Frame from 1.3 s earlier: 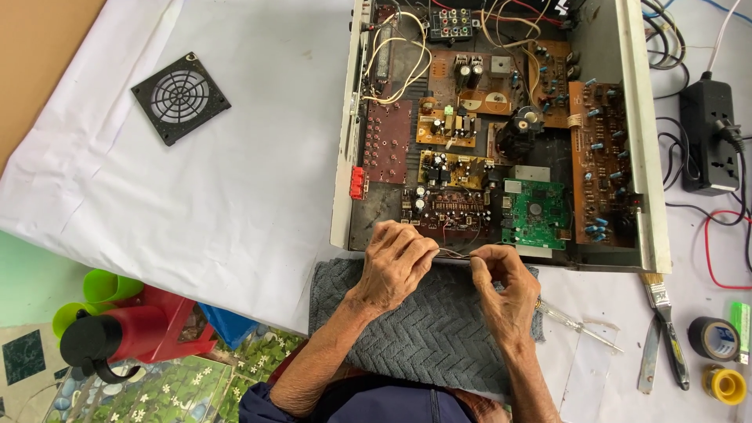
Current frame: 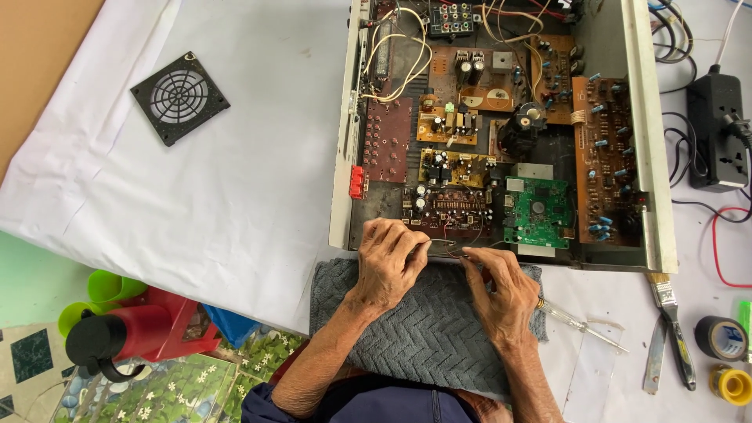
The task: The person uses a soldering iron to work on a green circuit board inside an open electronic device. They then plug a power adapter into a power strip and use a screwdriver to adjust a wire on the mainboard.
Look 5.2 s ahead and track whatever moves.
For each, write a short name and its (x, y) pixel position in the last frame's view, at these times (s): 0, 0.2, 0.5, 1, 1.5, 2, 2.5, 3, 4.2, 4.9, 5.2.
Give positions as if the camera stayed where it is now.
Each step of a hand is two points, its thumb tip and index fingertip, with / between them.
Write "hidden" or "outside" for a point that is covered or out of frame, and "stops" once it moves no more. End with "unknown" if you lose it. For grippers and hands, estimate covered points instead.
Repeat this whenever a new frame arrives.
left hand: (428, 239)/(425, 243) (434, 244)/(431, 248) (435, 246)/(434, 251) (435, 246)/(430, 248) (435, 244)/(434, 248) (437, 248)/(436, 254) (435, 247)/(433, 254) (419, 235)/(420, 237) (418, 220)/(417, 225) (408, 217)/(413, 228) (411, 218)/(414, 231)

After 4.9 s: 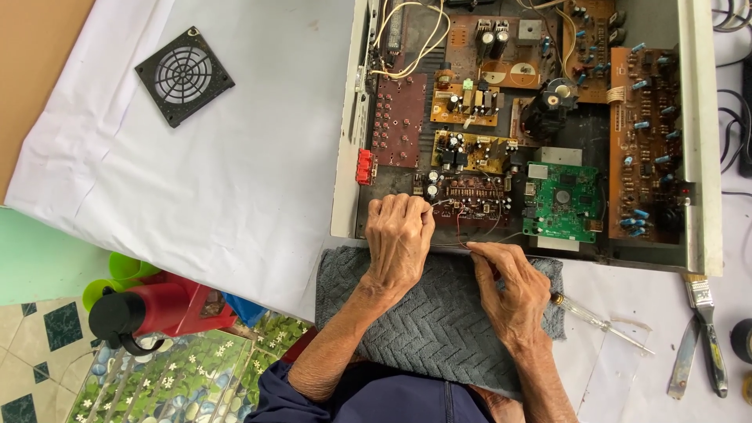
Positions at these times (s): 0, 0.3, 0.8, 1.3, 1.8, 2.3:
thin electrical wires: (461, 239) (460, 239) (460, 239) (468, 238) (467, 251) (470, 253)
left hand: (417, 205)/(421, 218) (420, 206)/(423, 220) (418, 208)/(423, 221) (442, 228)/(439, 236) (460, 249)/(454, 251) (457, 248)/(455, 250)
right hand: (476, 252)/(472, 246) (477, 252)/(472, 246) (476, 253)/(470, 245) (485, 254)/(495, 233) (475, 261)/(475, 252) (484, 259)/(484, 255)

